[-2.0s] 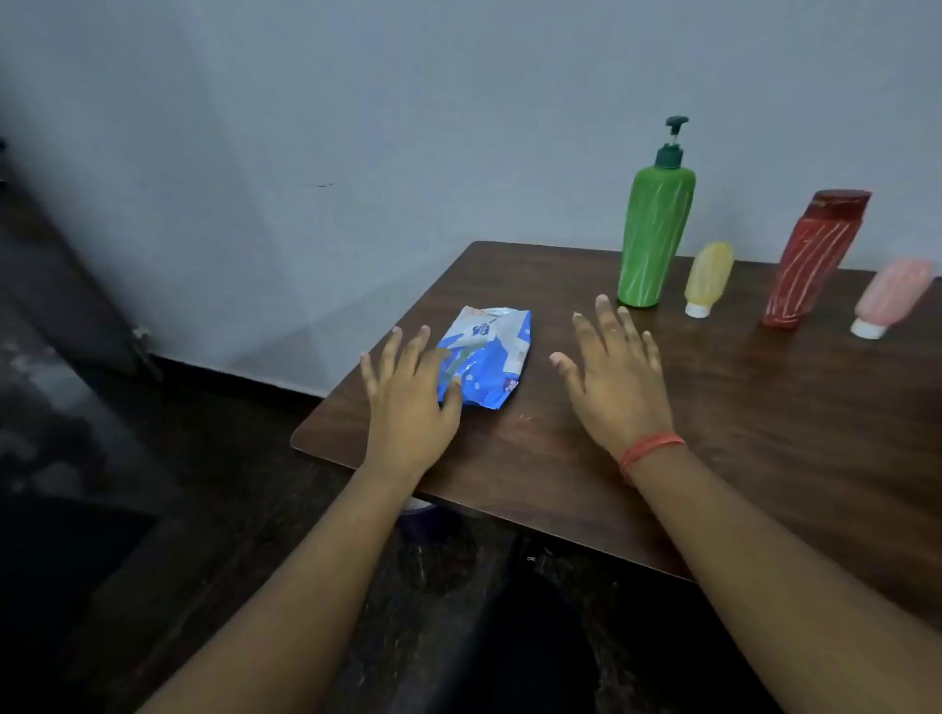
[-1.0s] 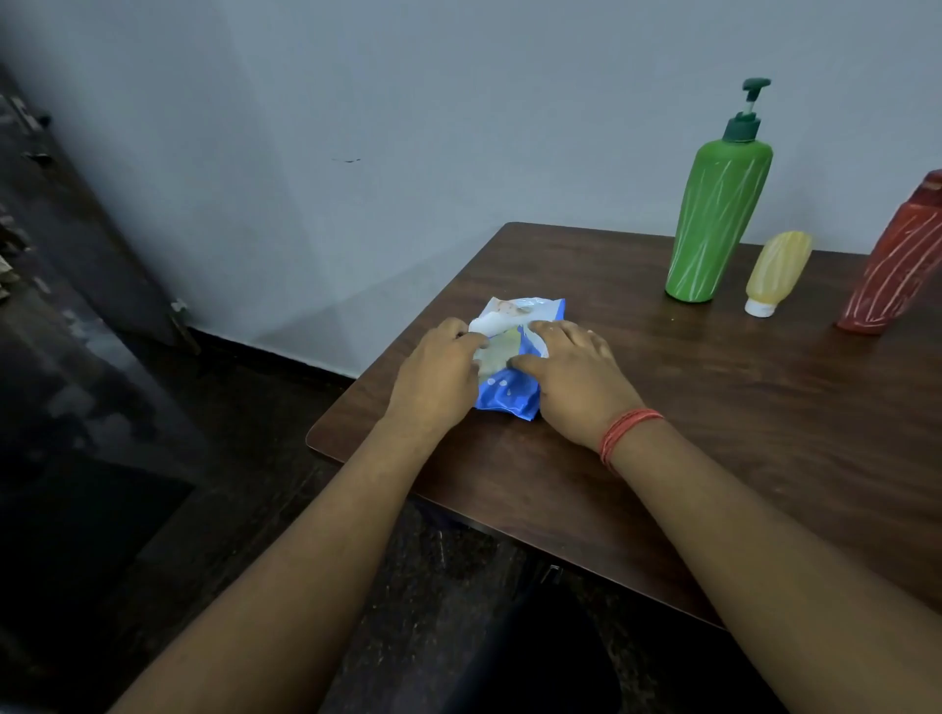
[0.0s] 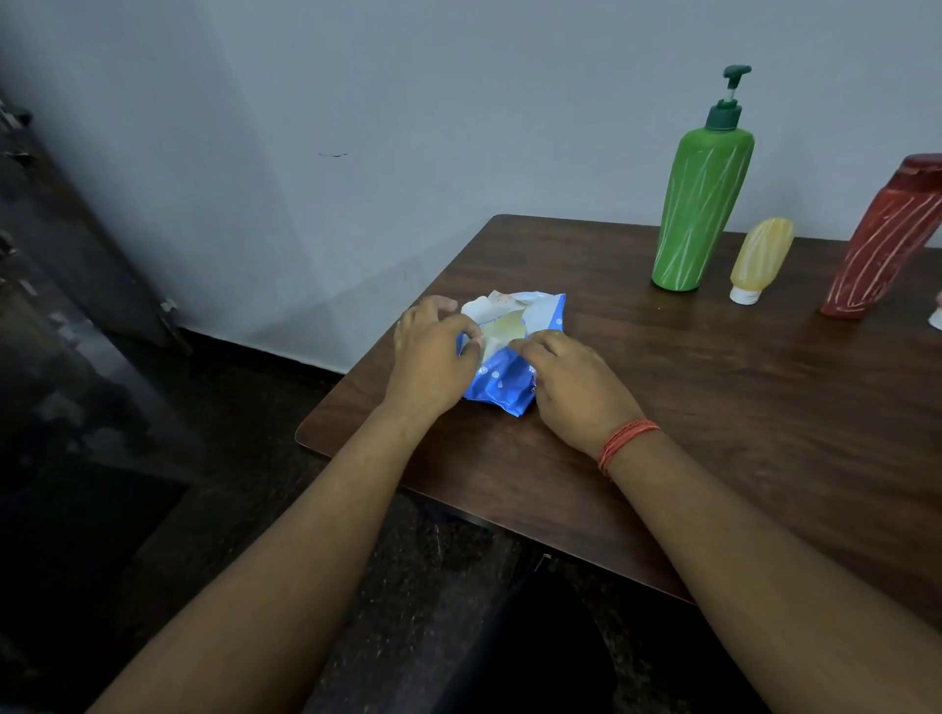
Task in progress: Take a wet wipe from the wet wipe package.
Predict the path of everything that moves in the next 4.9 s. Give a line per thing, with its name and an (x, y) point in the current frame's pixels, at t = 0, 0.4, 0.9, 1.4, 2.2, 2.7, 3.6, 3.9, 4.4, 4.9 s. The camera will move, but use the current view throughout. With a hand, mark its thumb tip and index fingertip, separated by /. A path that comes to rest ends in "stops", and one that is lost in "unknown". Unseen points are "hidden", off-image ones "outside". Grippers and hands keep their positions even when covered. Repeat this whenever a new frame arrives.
white wet wipe: (499, 331) (495, 320) (568, 301) (730, 323) (792, 311) (749, 321) (748, 321) (743, 320) (751, 340) (770, 314)
left hand: (471, 343)/(479, 342) (462, 292)/(473, 291) (534, 245)/(548, 242) (721, 273)/(733, 275) (751, 277)/(759, 281) (757, 299)/(751, 260) (699, 314)/(736, 295) (693, 315)/(731, 292) (729, 314)/(767, 293) (670, 274)/(644, 250)
right hand: (547, 380)/(516, 346) (545, 370)/(525, 330) (611, 303)/(599, 304) (752, 321)/(740, 308) (806, 307)/(819, 255) (770, 325)/(742, 317) (786, 324)/(812, 309) (787, 326)/(795, 312) (757, 325)/(751, 318) (777, 319)/(780, 297)

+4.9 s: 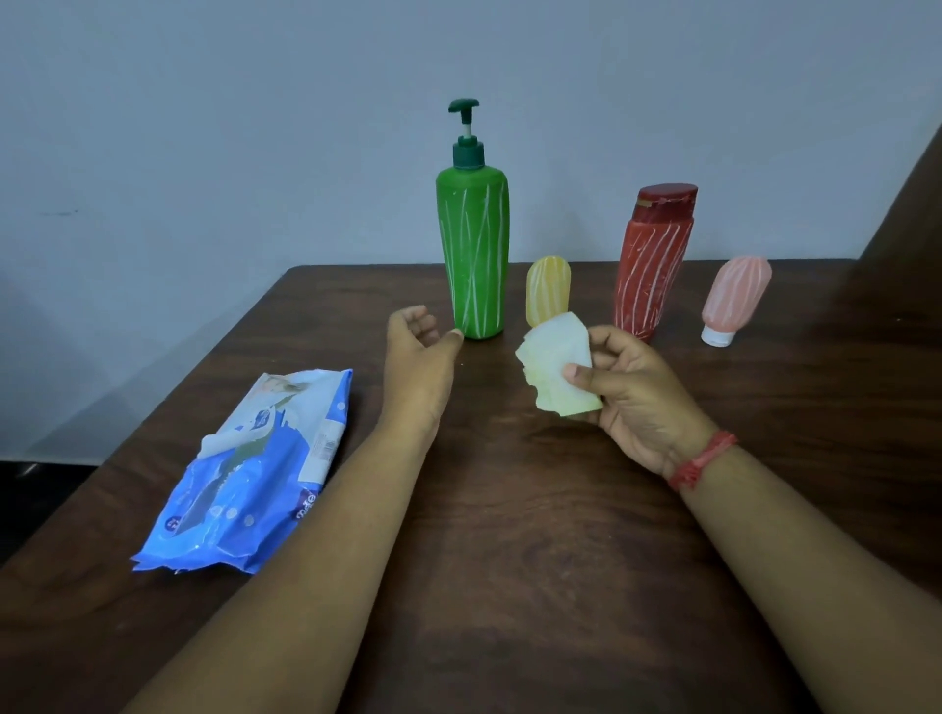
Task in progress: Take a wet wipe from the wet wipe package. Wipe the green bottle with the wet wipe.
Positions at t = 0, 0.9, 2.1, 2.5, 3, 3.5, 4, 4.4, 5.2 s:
white wet wipe: (556, 364) (558, 361) (616, 276) (602, 302) (603, 301) (553, 364) (544, 365) (533, 405) (535, 405)
green pump bottle: (474, 240) (477, 242) (559, 339) (556, 340) (555, 341) (529, 332) (514, 329) (485, 323) (476, 324)
left hand: (456, 330)/(426, 304) (510, 320)/(483, 297) (557, 422)/(541, 361) (555, 422)/(540, 360) (558, 423)/(545, 363) (540, 413)/(529, 359) (534, 404)/(524, 362) (511, 388)/(515, 360) (506, 382)/(512, 357)
right hand: (563, 370)/(562, 345) (566, 367)/(567, 341) (633, 291)/(633, 258) (622, 304)/(618, 294) (625, 300)/(622, 296) (572, 357)/(572, 355) (555, 363)/(555, 361) (535, 402)/(535, 401) (539, 396)/(537, 396)

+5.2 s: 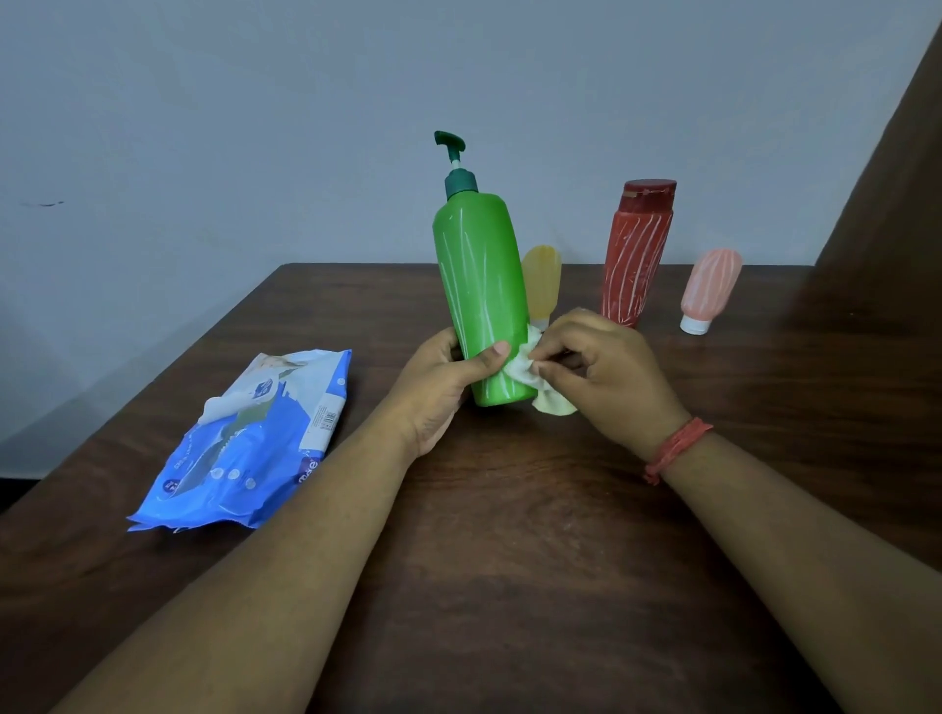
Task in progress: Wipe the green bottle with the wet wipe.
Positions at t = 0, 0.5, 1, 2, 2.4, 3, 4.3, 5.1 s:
white wet wipe: (533, 372) (522, 375) (530, 350) (512, 379) (526, 359) (537, 321) (588, 253) (576, 275)
green pump bottle: (483, 286) (480, 286) (497, 286) (484, 284) (496, 285) (537, 299) (557, 302) (556, 303)
left hand: (506, 349)/(509, 331) (510, 347)/(510, 332) (514, 358)/(513, 335) (509, 347)/(508, 333) (509, 354)/(509, 329) (536, 377)/(530, 335) (550, 386)/(541, 332) (553, 384)/(537, 335)
right hand: (537, 364)/(535, 363) (529, 367)/(525, 364) (542, 349)/(536, 344) (523, 372)/(519, 371) (538, 354)/(534, 352) (567, 317)/(557, 307) (625, 262)/(610, 230) (596, 280)/(595, 270)

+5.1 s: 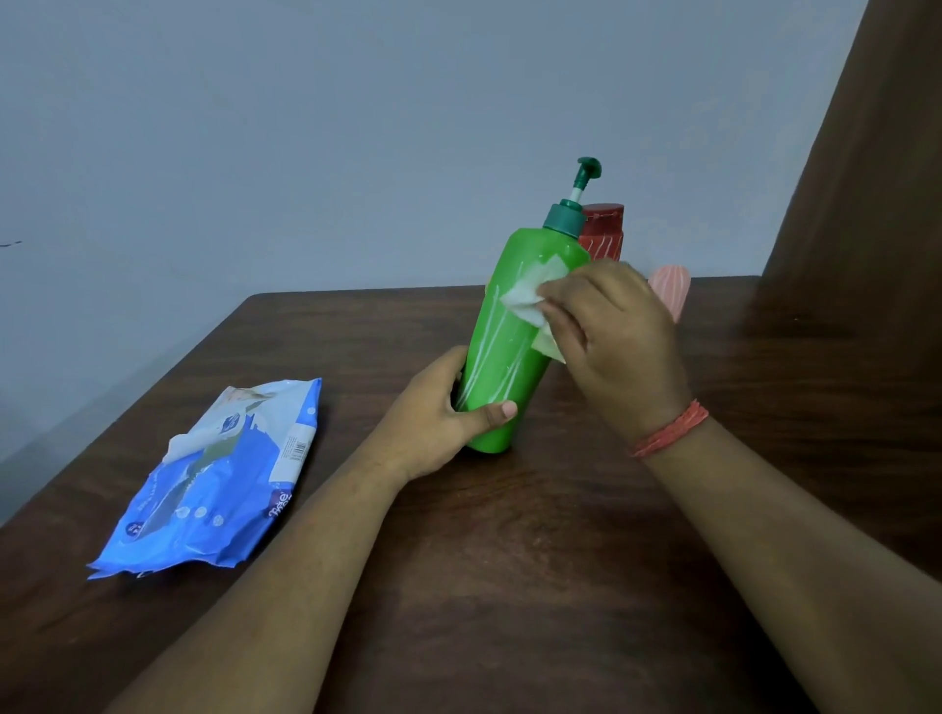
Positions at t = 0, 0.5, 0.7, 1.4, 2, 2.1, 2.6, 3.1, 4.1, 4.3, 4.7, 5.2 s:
white wet wipe: (531, 297) (524, 312) (553, 279) (531, 282) (545, 265) (544, 265) (542, 263) (514, 295) (530, 279) (535, 280) (489, 332) (493, 354)
right hand: (551, 301)/(549, 292) (544, 313)/(540, 303) (579, 273)/(574, 269) (564, 284)/(555, 271) (579, 273)/(571, 257) (576, 276)/(565, 255) (574, 283)/(558, 256) (544, 312)/(530, 288) (560, 295)/(547, 273) (565, 292)/(554, 273) (525, 339)/(509, 320) (521, 357)/(510, 345)

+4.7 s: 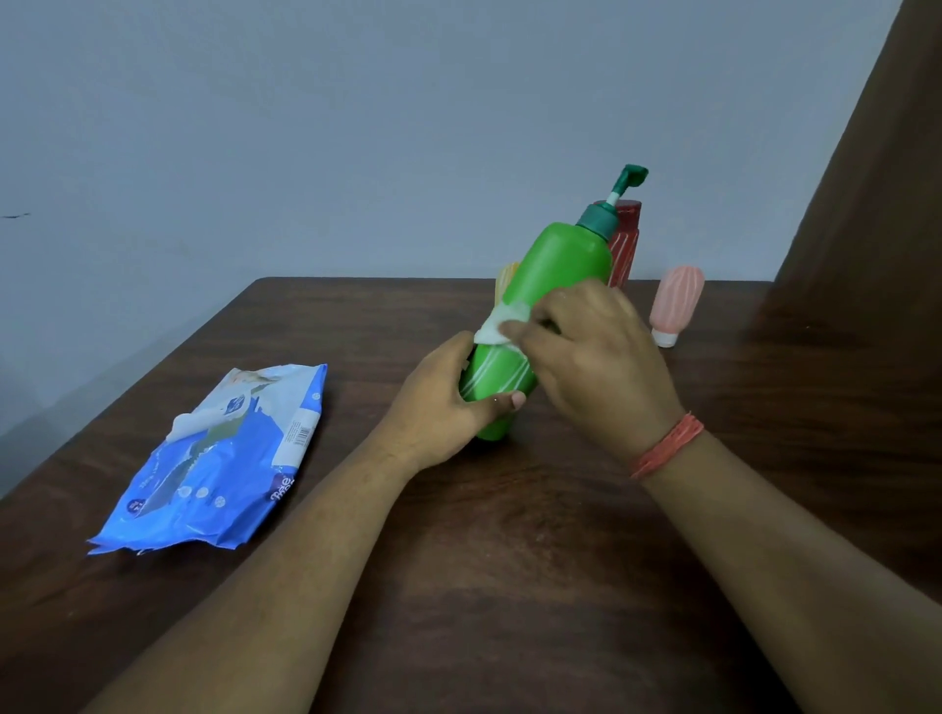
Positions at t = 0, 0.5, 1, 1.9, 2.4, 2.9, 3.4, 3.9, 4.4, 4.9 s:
white wet wipe: (500, 325) (503, 347) (518, 337) (495, 376) (497, 394) (494, 394) (496, 393) (508, 380) (496, 361) (476, 369)
green pump bottle: (536, 308) (517, 306) (511, 306) (497, 308) (486, 311) (488, 310) (488, 310) (500, 314) (517, 299) (582, 326)
left hand: (525, 391)/(505, 348) (511, 386)/(493, 350) (513, 387)/(492, 349) (482, 382)/(481, 366) (477, 378)/(478, 364) (481, 377)/(478, 365) (472, 376)/(474, 365) (497, 412)/(485, 356) (484, 417)/(470, 359) (484, 424)/(485, 368)
right hand: (536, 334)/(521, 314) (531, 352)/(520, 340) (536, 342)/(527, 333) (501, 371)/(494, 362) (497, 391)/(491, 381) (495, 389)/(487, 378) (507, 387)/(498, 382) (515, 376)/(509, 370) (510, 359)/(503, 349) (502, 372)/(496, 367)

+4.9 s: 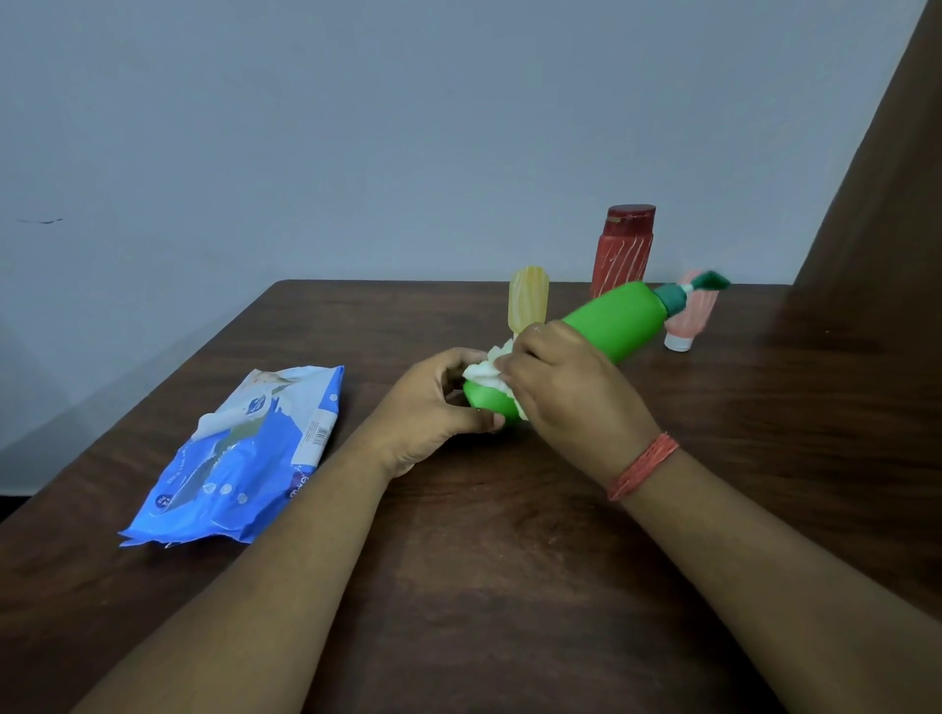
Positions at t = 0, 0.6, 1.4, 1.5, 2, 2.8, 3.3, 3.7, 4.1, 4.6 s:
white wet wipe: (490, 371) (513, 375) (521, 374) (530, 372) (560, 322) (587, 310) (559, 324) (507, 370) (519, 363) (514, 358)
green pump bottle: (596, 330) (610, 361) (510, 395) (513, 395) (543, 331) (547, 310) (545, 288) (507, 258) (477, 255) (462, 272)
left hand: (498, 425)/(499, 370) (500, 416)/(495, 376) (497, 411)/(490, 375) (506, 413)/(494, 376) (493, 382)/(474, 349) (476, 369)/(460, 345) (498, 374)/(471, 360) (487, 364)/(476, 334) (493, 364)/(478, 333) (495, 380)/(473, 341)
right hand: (516, 375)/(510, 369) (522, 366)/(523, 365) (527, 367)/(521, 359) (539, 358)/(533, 349) (580, 315)/(573, 313) (606, 302)/(600, 295) (576, 319)/(568, 311) (519, 362)/(509, 352) (529, 356)/(518, 348) (538, 355)/(523, 342)

